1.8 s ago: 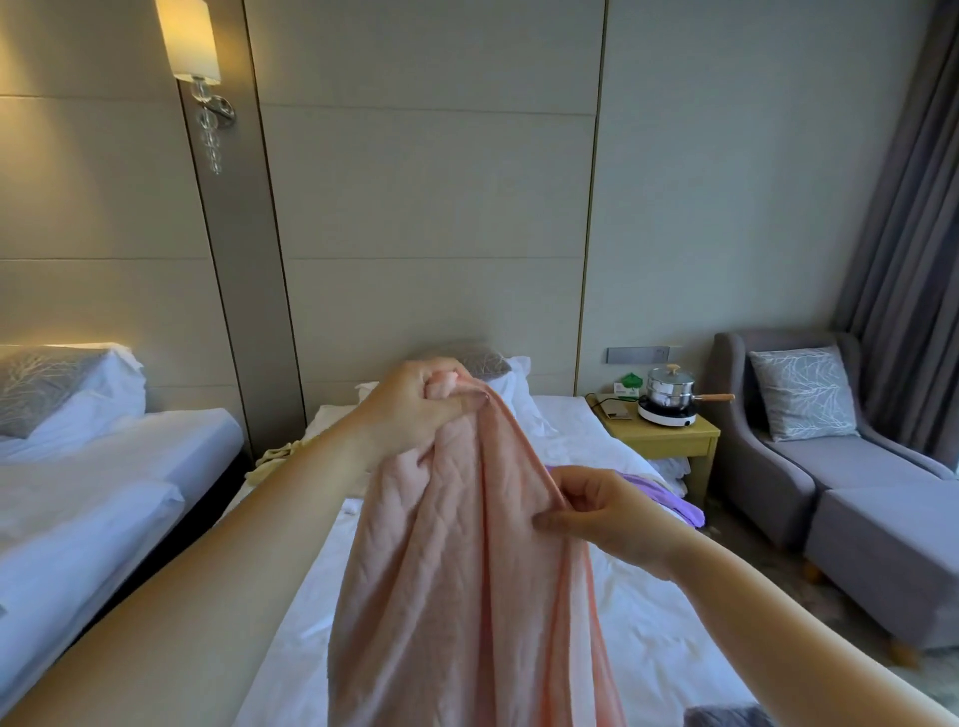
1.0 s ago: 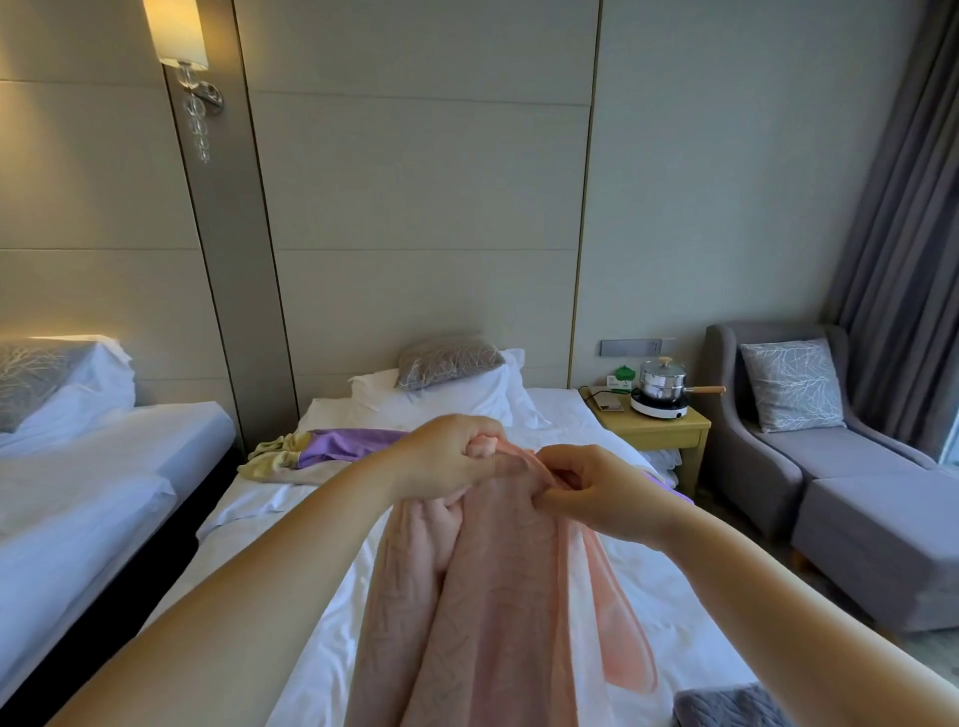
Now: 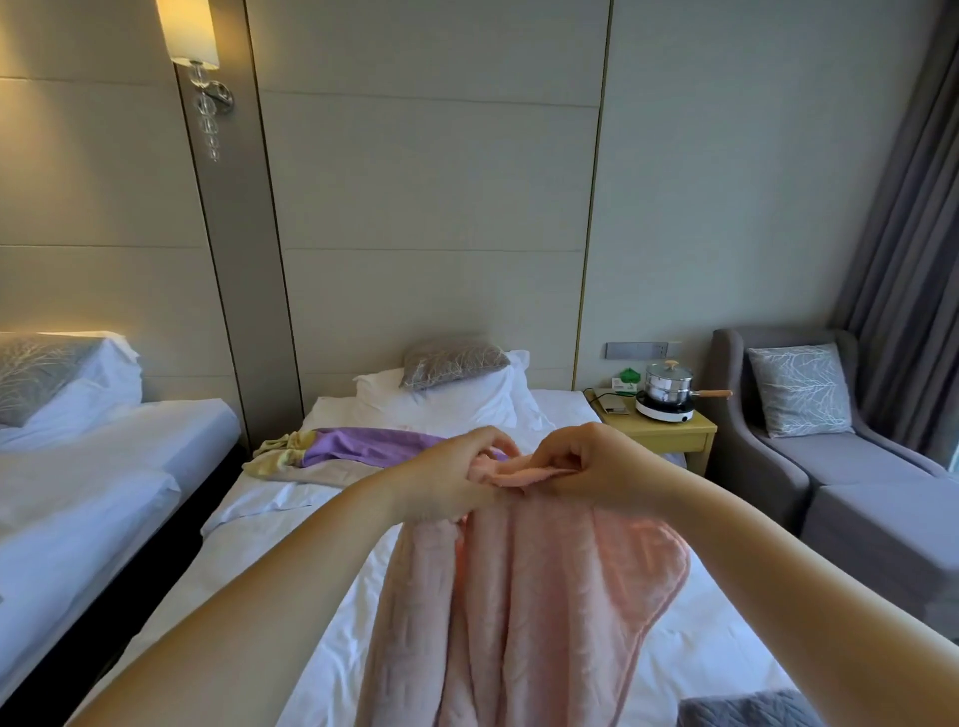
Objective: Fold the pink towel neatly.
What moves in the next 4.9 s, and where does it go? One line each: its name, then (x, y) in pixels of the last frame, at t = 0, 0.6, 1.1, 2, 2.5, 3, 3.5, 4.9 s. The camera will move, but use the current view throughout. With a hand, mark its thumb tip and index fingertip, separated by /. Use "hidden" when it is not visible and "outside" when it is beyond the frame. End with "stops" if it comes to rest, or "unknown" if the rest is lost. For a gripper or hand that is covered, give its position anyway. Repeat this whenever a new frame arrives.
pink towel: (517, 600) (499, 578) (477, 578) outside (445, 544) (438, 399) (404, 558) (443, 723)
left hand: (522, 496)/(525, 460) (484, 473)/(465, 461) (449, 430)/(435, 419) (351, 658)/(344, 664) (386, 418)/(388, 421) (361, 307)/(366, 298) (262, 650)/(272, 633) outside
right hand: (527, 488)/(524, 483) (573, 463)/(586, 459) (580, 432)/(571, 421) (533, 703)/(534, 707) (518, 447)/(521, 454) (507, 334)/(506, 333) (504, 633)/(506, 629) outside

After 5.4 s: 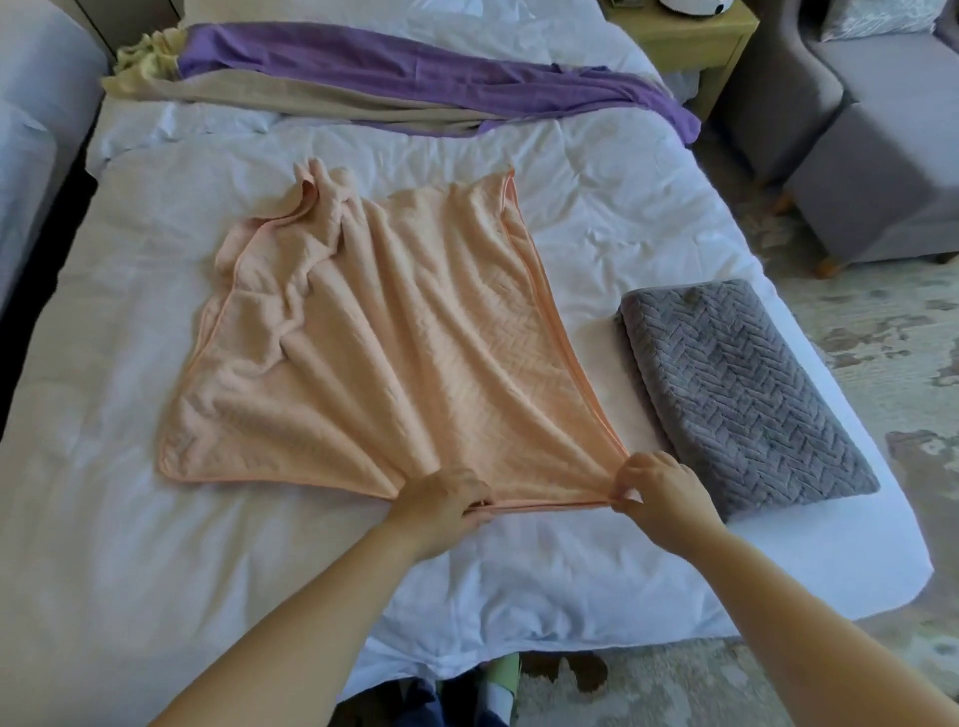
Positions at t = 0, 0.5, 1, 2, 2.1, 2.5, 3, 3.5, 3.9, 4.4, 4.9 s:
pink towel: (387, 352) (388, 363) (367, 365) (301, 376) (309, 370) (332, 349) (307, 310) (268, 300) (260, 303) (265, 347) (245, 378)
left hand: (491, 507)/(493, 494) (274, 470)/(263, 460) (195, 439)/(193, 445) (126, 441)/(130, 429) (145, 410)/(147, 401) (204, 298)/(184, 269) (196, 244)/(197, 244) (157, 274)/(159, 286) (135, 345)/(123, 343) (89, 439)/(83, 452) (58, 520)/(42, 538)
right hand: (609, 498)/(611, 494) (505, 466)/(493, 460) (277, 497)/(291, 465) (242, 450)/(257, 424) (251, 429)/(265, 404) (266, 282)/(276, 270) (263, 213)/(250, 209) (172, 206)/(182, 184) (190, 276)/(191, 258) (175, 426)/(188, 389) (136, 502)/(162, 458)

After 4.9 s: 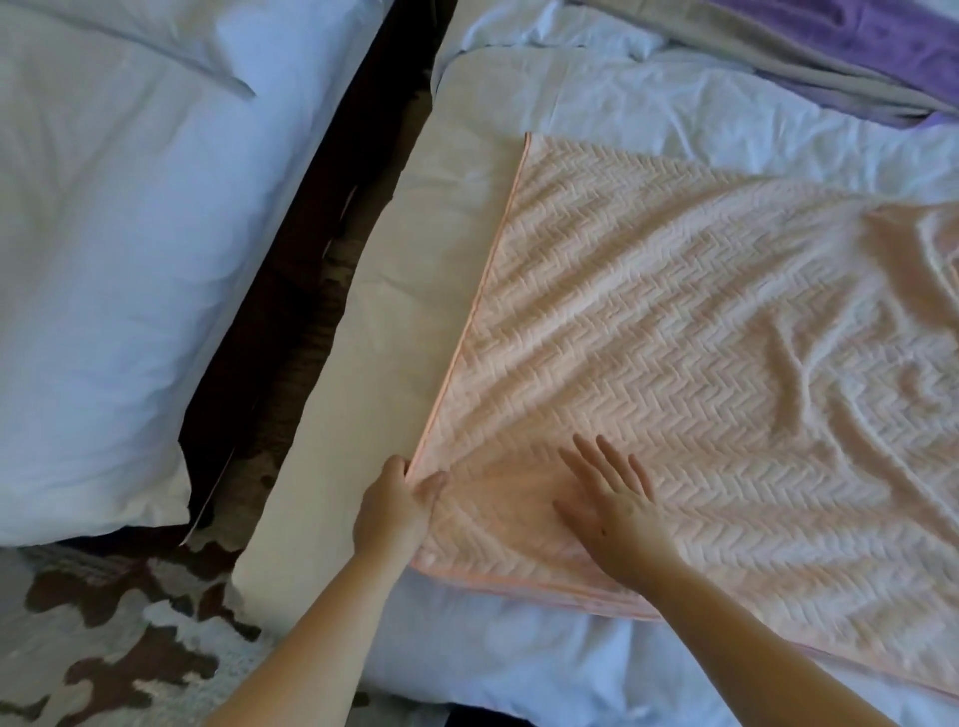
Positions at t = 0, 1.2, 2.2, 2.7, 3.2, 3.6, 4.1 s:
pink towel: (719, 397) (790, 441) (773, 383) (786, 341) (792, 308) (763, 296) (800, 302)
left hand: (442, 465)/(418, 475) (907, 673)/(865, 668) (907, 453)/(895, 404) (889, 348)/(872, 310) (898, 270)/(895, 229) (872, 245)/(853, 217) (932, 331)/(921, 299)
right hand: (558, 494)/(562, 442) outside outside outside outside outside outside

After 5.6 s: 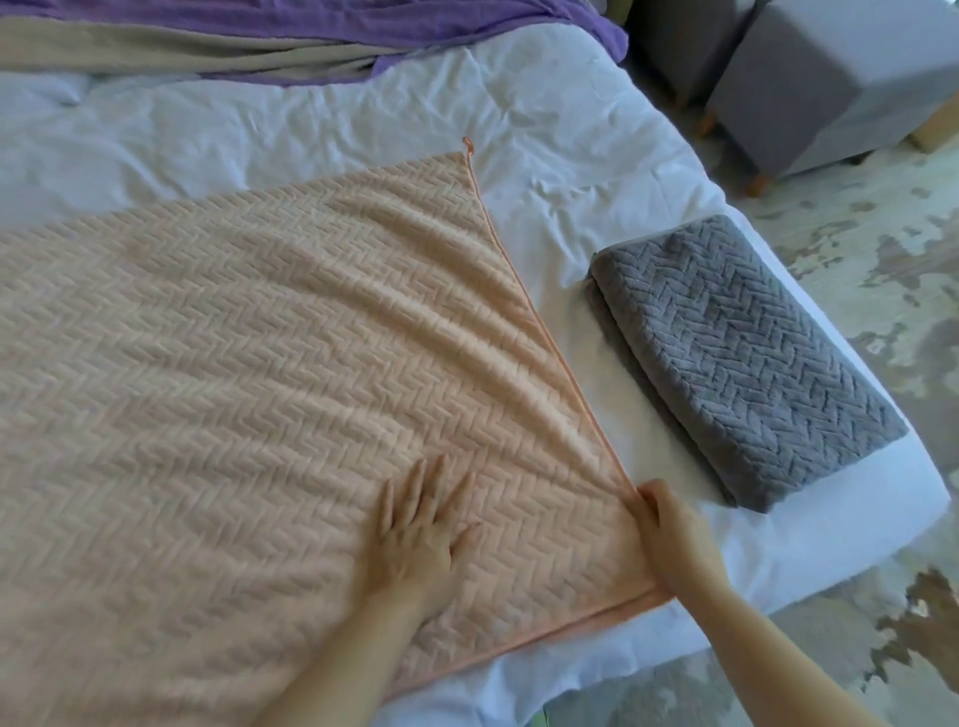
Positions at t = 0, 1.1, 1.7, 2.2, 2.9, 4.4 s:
pink towel: (277, 420) (275, 488) (262, 472) (180, 509) (132, 531) (449, 428)
left hand: (476, 524)/(466, 472) (552, 665)/(559, 601) outside outside outside (376, 694)/(413, 604)
right hand: (630, 495)/(635, 502) (672, 552)/(679, 550) (449, 645)/(465, 582) outside/(222, 675) outside/(170, 693) (637, 518)/(636, 520)

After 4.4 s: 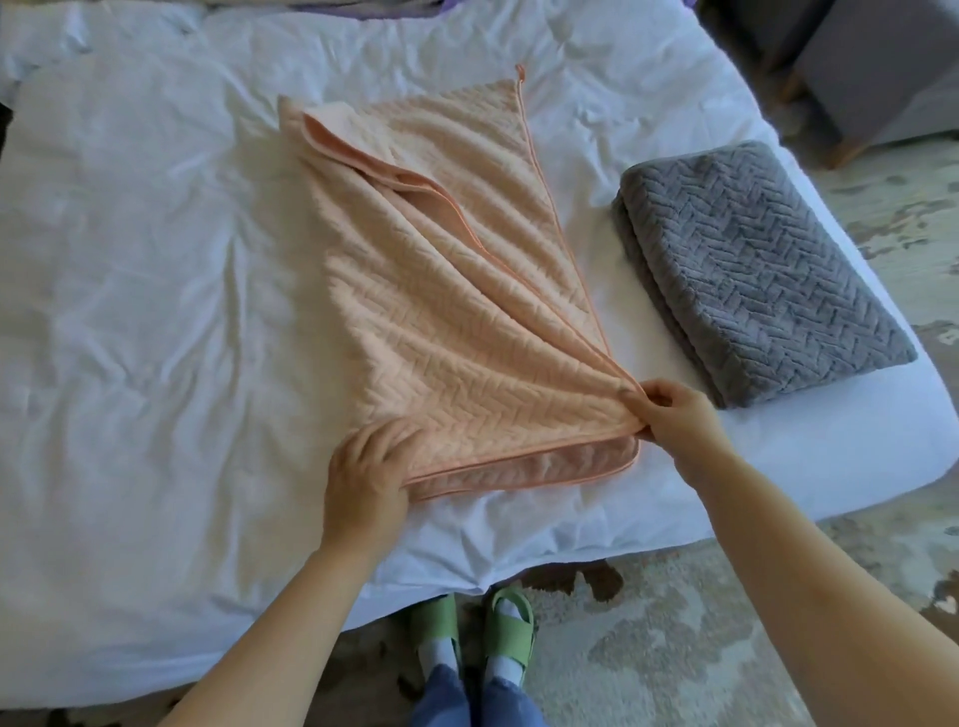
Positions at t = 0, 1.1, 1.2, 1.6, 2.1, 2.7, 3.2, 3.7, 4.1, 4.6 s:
pink towel: (465, 292) (447, 291) (450, 292) (449, 249) (435, 210) (440, 203) (442, 197) (434, 178) (440, 199) (451, 226)
left hand: (381, 492)/(419, 433) (401, 371)/(402, 362) (401, 328)/(398, 311) (363, 218)/(341, 200) (356, 156)/(346, 137) (340, 102)/(337, 106) (343, 104)/(327, 117) (367, 113)/(363, 100) (393, 178)/(381, 165) (385, 248)/(368, 224)
right hand: (623, 393)/(624, 400) (563, 334)/(565, 335) (543, 296)/(542, 293) (449, 185)/(461, 177) (492, 144)/(493, 151) (513, 93)/(516, 102) (524, 79)/(529, 88) (509, 81)/(513, 95) (515, 170)/(525, 189) (545, 203)/(552, 227)

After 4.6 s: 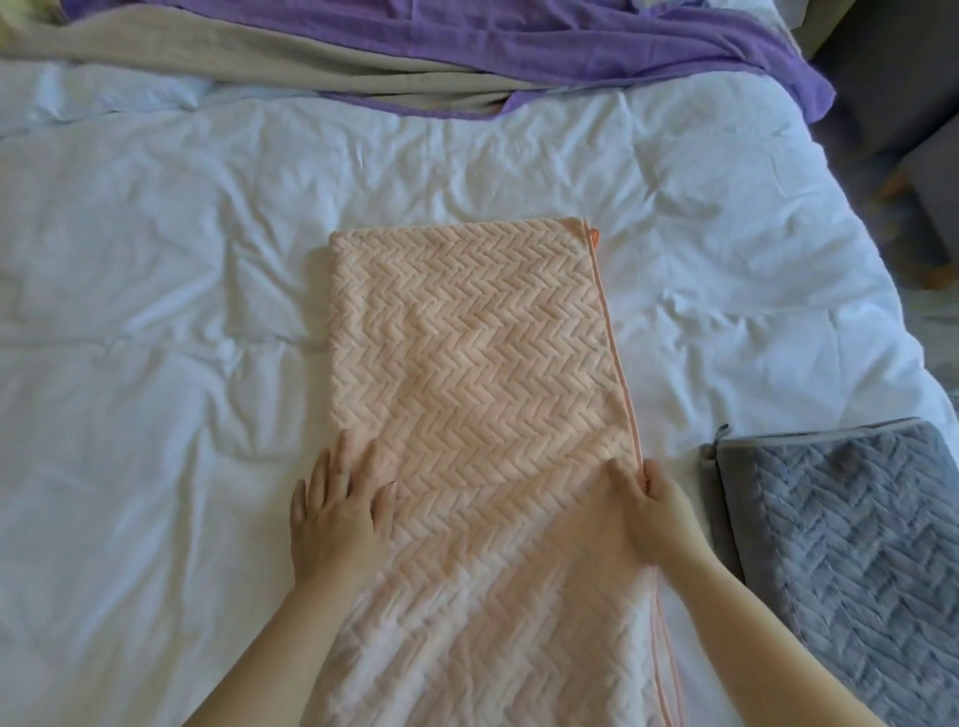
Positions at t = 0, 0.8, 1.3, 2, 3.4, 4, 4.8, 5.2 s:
pink towel: (479, 465) (495, 560) (496, 651) outside (475, 510) (474, 519) (472, 516) (474, 592)
left hand: (389, 487)/(372, 439) outside outside outside (388, 578)/(379, 538) (430, 613)/(421, 539) outside/(330, 685) outside
right hand: (611, 458)/(615, 482) outside outside outside (600, 532)/(609, 489) (541, 609)/(564, 534) (619, 698)/(649, 658) outside

